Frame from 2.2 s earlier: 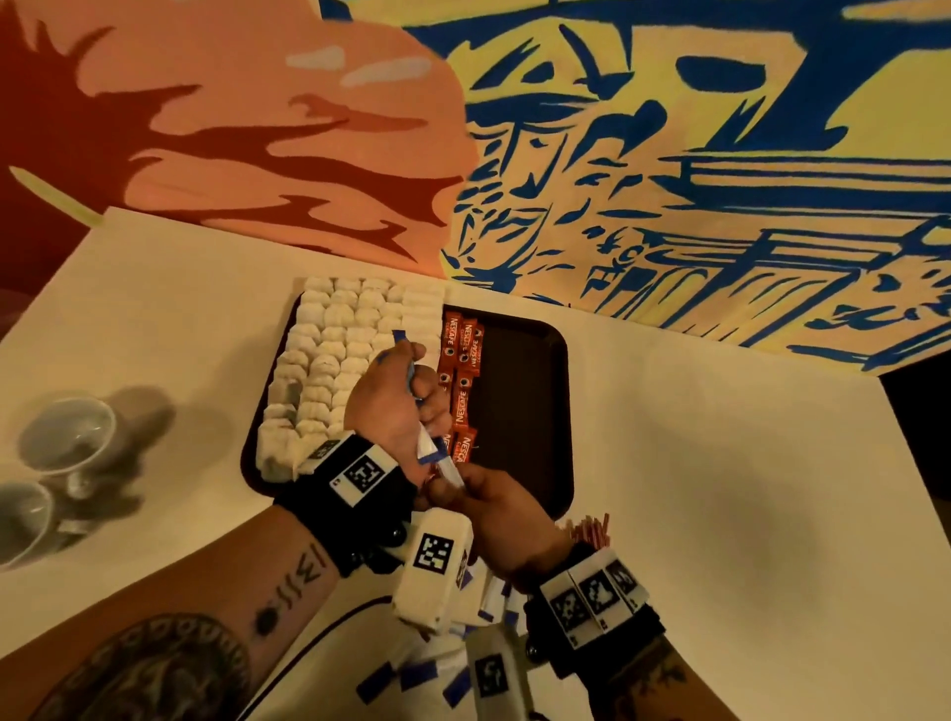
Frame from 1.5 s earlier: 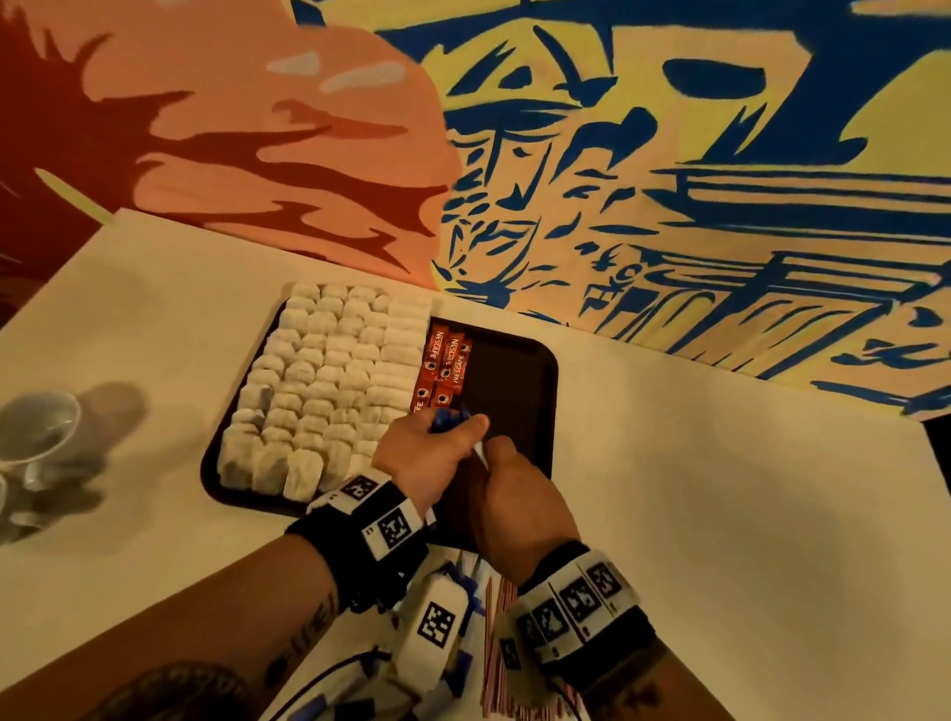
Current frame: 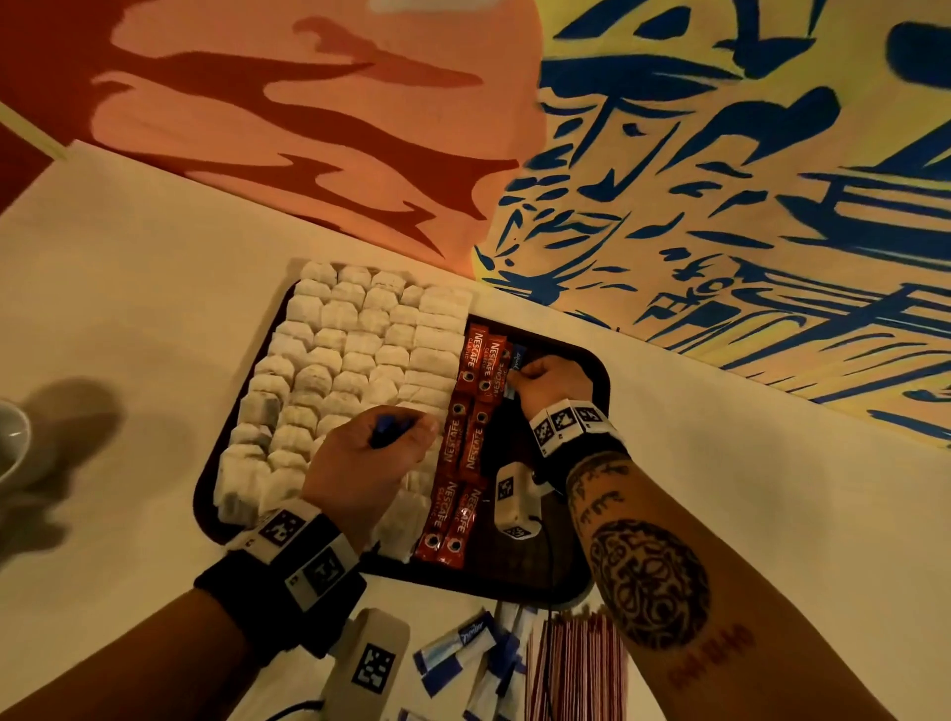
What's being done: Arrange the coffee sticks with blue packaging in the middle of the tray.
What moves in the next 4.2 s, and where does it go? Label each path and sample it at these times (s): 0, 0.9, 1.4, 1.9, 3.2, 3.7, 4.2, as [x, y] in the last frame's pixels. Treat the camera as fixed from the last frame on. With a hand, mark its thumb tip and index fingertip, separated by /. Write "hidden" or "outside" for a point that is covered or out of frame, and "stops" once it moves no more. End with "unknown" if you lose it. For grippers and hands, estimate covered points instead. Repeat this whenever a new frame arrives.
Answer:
blue and white coffee stick: hidden hidden [502, 485] [503, 439] [529, 371] [527, 372] [527, 379]
blue and white coffee stick: [388, 428] [456, 460] [472, 493] [426, 457] [402, 433] [400, 418] [397, 401]
left hand: [427, 414]/[430, 421] [485, 461]/[488, 465] [504, 496]/[500, 503] [455, 426]/[468, 464] [434, 412]/[445, 416] [437, 417]/[453, 427] [426, 391]/[450, 403]
right hand: [510, 369]/[521, 372] [485, 462]/[487, 469] [502, 476]/[500, 479] [525, 456]/[527, 447] [530, 371]/[538, 368] [534, 368]/[542, 364] [439, 515]/[436, 530]

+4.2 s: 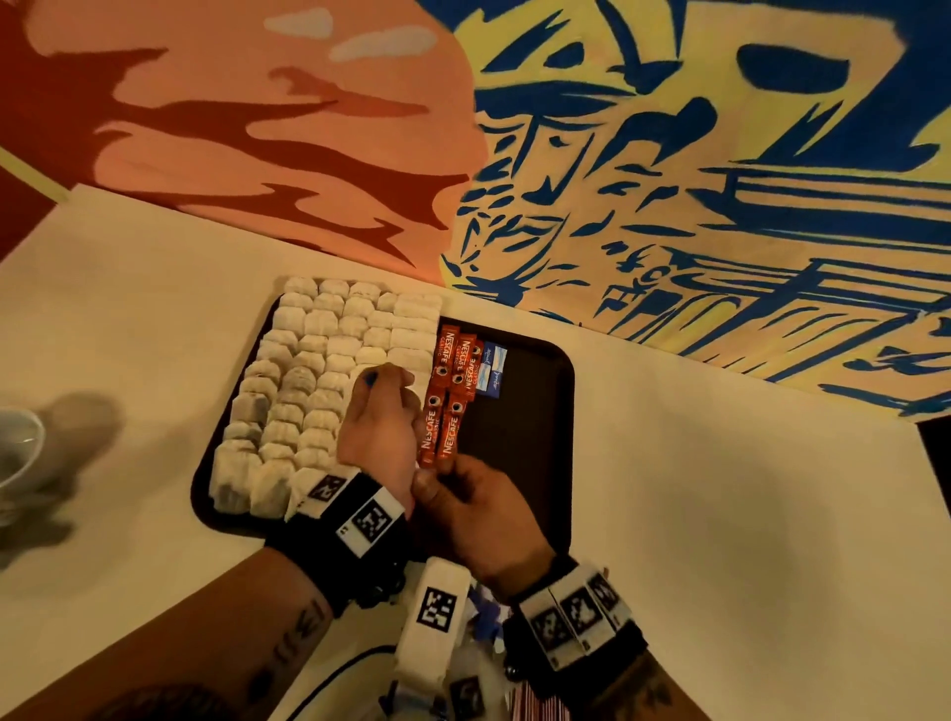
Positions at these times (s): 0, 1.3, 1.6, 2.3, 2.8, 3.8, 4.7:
blue and white coffee stick: hidden [471, 420] [462, 442] [482, 432] [472, 428] [471, 420] [471, 420]
blue and white coffee stick: [370, 381] [441, 435] [431, 439] [406, 434] [390, 430] [503, 470] [480, 437]
left hand: [395, 371]/[417, 380] [491, 424]/[484, 447] [468, 436]/[462, 453] [437, 429]/[437, 433] [423, 422]/[423, 432] [492, 473]/[499, 498] [485, 435]/[475, 412]
right hand: [411, 477]/[410, 492] [484, 472]/[480, 448] [489, 458]/[487, 445] [484, 413]/[480, 427] [469, 403]/[478, 411] [526, 437]/[518, 454] [479, 464]/[491, 459]

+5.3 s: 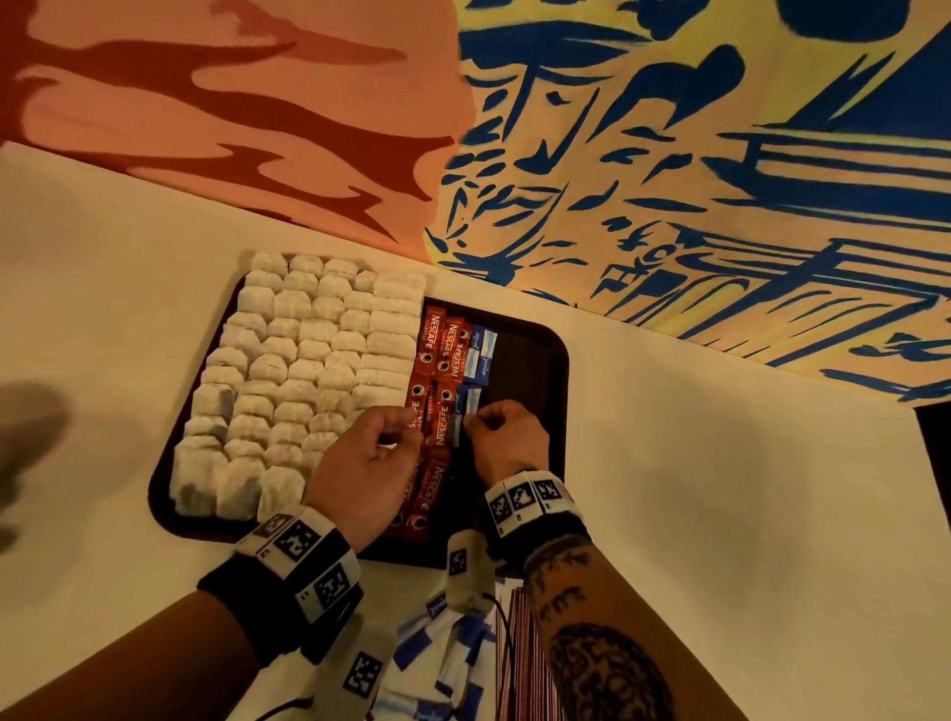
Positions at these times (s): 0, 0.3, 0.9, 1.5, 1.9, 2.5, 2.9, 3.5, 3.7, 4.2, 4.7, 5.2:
blue and white coffee stick: hidden hidden hidden hidden hidden hidden [424, 599] [483, 488] [476, 456] [469, 479] [449, 492] [448, 494]
blue and white coffee stick: hidden hidden hidden hidden hidden hidden hidden [391, 596] [388, 582] [372, 539] [371, 544] [424, 510]
blue and white coffee stick: hidden hidden hidden hidden [339, 573] [370, 654] [385, 582] [430, 478] [439, 467] [378, 422] [374, 425] [406, 402]
left hand: [414, 424]/[418, 411] [416, 429]/[420, 416] outside/[388, 656] [354, 658]/[362, 624] [334, 577]/[353, 581] [372, 673]/[384, 631] [414, 603]/[392, 607] [476, 487]/[454, 519] [472, 485]/[464, 500] [414, 418]/[407, 451] [409, 424]/[406, 452] [441, 393]/[437, 423]
right hand: [473, 407]/[479, 411] [473, 400]/[481, 405] [479, 527]/[486, 517] [486, 530]/[490, 518] [490, 525]/[491, 514] [496, 529]/[487, 515] [490, 529]/[475, 518] [487, 460]/[481, 465] [481, 450]/[481, 458] [460, 474]/[477, 469] [445, 479]/[460, 471] [452, 452]/[443, 473]

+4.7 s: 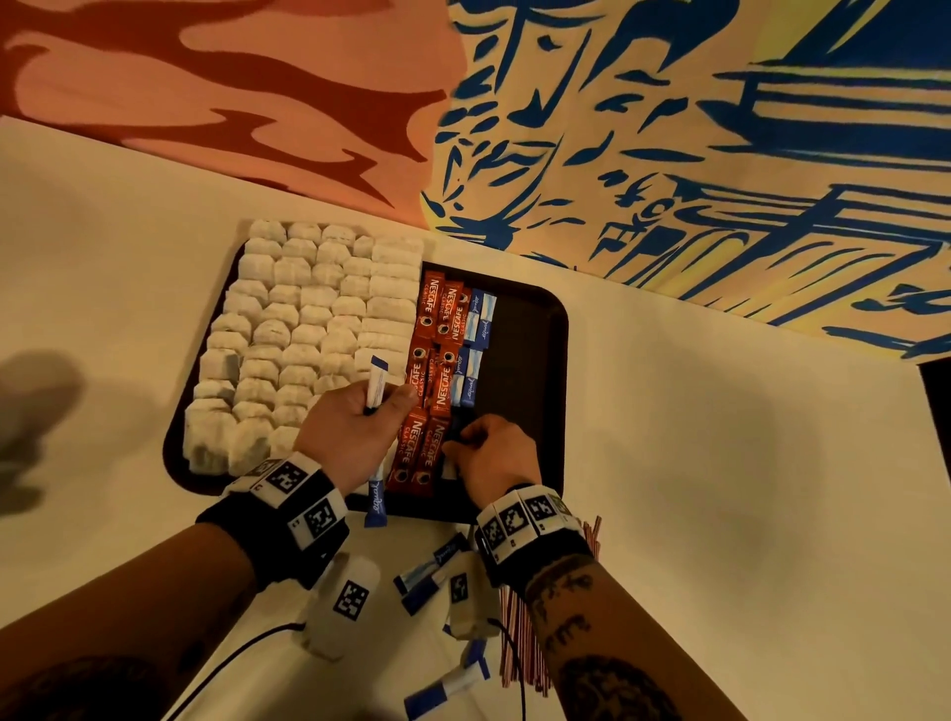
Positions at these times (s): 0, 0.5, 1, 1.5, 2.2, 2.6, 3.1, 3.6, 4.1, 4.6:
blue and white coffee stick: [377, 497] [428, 466] [478, 437] [462, 454] [468, 437] [467, 438] [467, 441] stops
blue and white coffee stick: [376, 384] [406, 357] [411, 374] [420, 418] [356, 409] [399, 413] [465, 436] [456, 442] [487, 315] [475, 313]
left hand: [410, 381]/[408, 410] [440, 347]/[437, 379] [448, 359]/[445, 390] [470, 433]/[448, 444] [374, 411]/[359, 431] [381, 418]/[389, 432] [452, 439]/[459, 442] [436, 478]/[436, 470] [396, 486]/[404, 485] [403, 476]/[409, 472]
right hand: [448, 438]/[462, 431] [452, 407]/[444, 428] [470, 441]/[473, 443] [458, 465]/[458, 467] [467, 436]/[478, 440] [463, 437]/[476, 441] [458, 440]/[461, 462] [442, 453]/[449, 471] [474, 308]/[493, 313] [457, 304]/[479, 309]

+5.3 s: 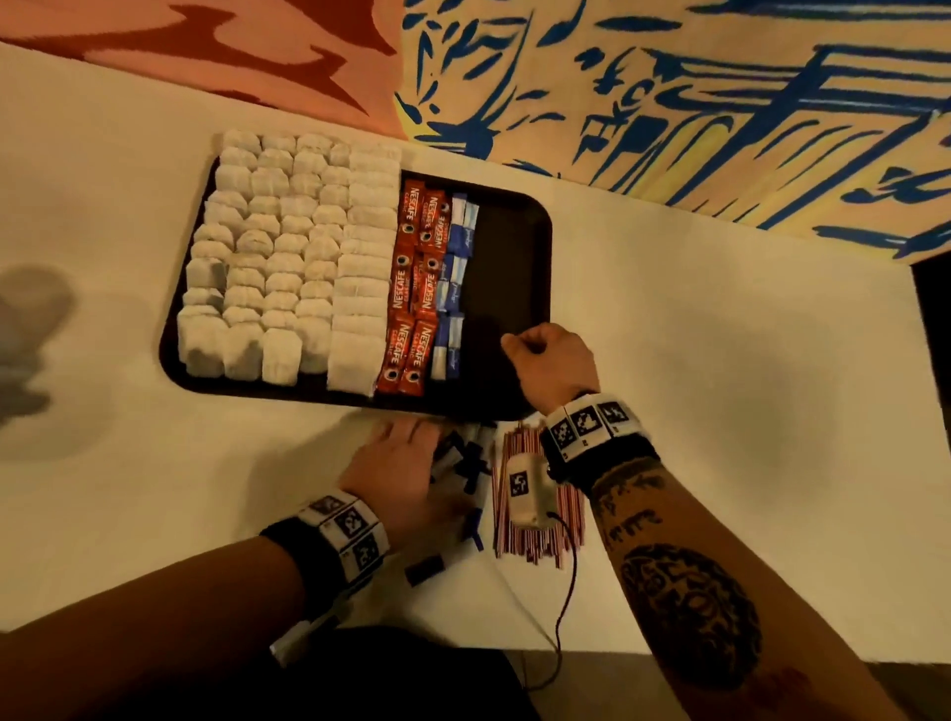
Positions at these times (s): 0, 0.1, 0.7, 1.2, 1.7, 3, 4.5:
blue and white coffee stick: hidden hidden hidden [414, 357] [443, 319] [448, 360] [433, 375]
blue and white coffee stick: hidden hidden [398, 454] [383, 321] [390, 316] [345, 331] [397, 306]
left hand: [480, 489]/[447, 429] [495, 497]/[448, 425] [389, 464]/[401, 436] [400, 332]/[406, 316] [439, 299]/[417, 300] [383, 325]/[379, 327] [403, 307]/[405, 301]
right hand: [507, 332]/[515, 342] [510, 348]/[515, 356] [514, 346]/[515, 350] [431, 326]/[426, 339] [451, 341]/[449, 342] [435, 365]/[457, 360] [466, 328]/[464, 320]

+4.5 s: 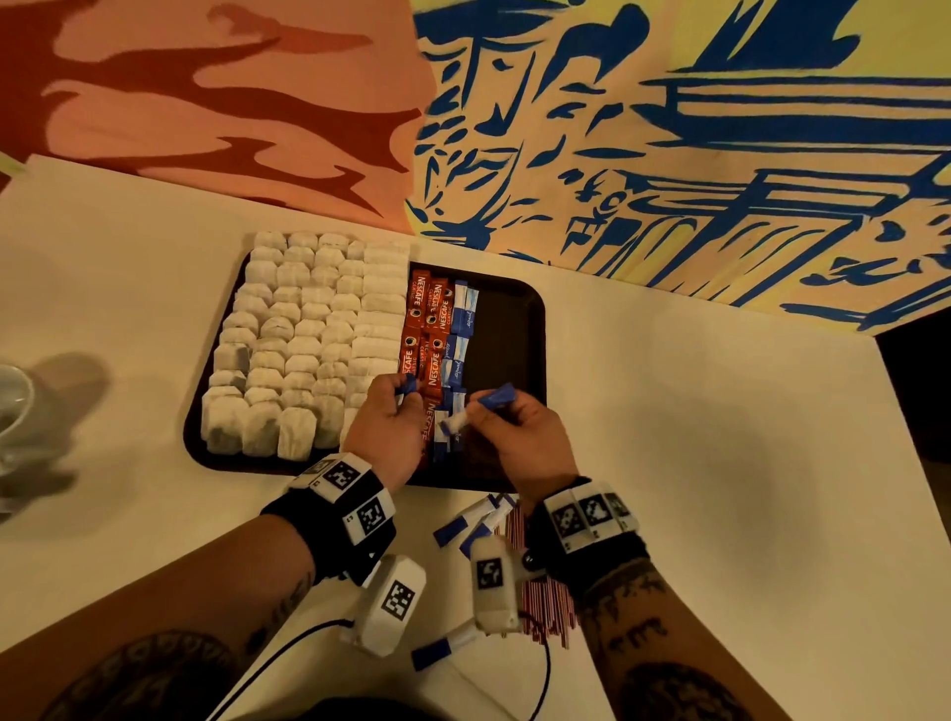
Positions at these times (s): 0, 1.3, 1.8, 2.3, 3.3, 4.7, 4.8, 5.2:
blue and white coffee stick: [477, 410] [452, 440] stops
blue and white coffee stick: [407, 387] [390, 388] [427, 397] [453, 370] [455, 355] [465, 368] [477, 347] [459, 356]
left hand: [413, 388]/[414, 381] [395, 391]/[401, 381] [437, 393]/[430, 365] [439, 378]/[439, 374] [373, 343]/[378, 361] [427, 367]/[428, 355] [403, 374]/[411, 364] [367, 419]/[382, 419]
right hand: [471, 407]/[469, 400] [463, 416]/[469, 414] [447, 382]/[443, 399] [462, 367]/[460, 383] [448, 334]/[466, 333] [454, 384]/[458, 389] [466, 360]/[475, 362] [451, 364]/[465, 365]

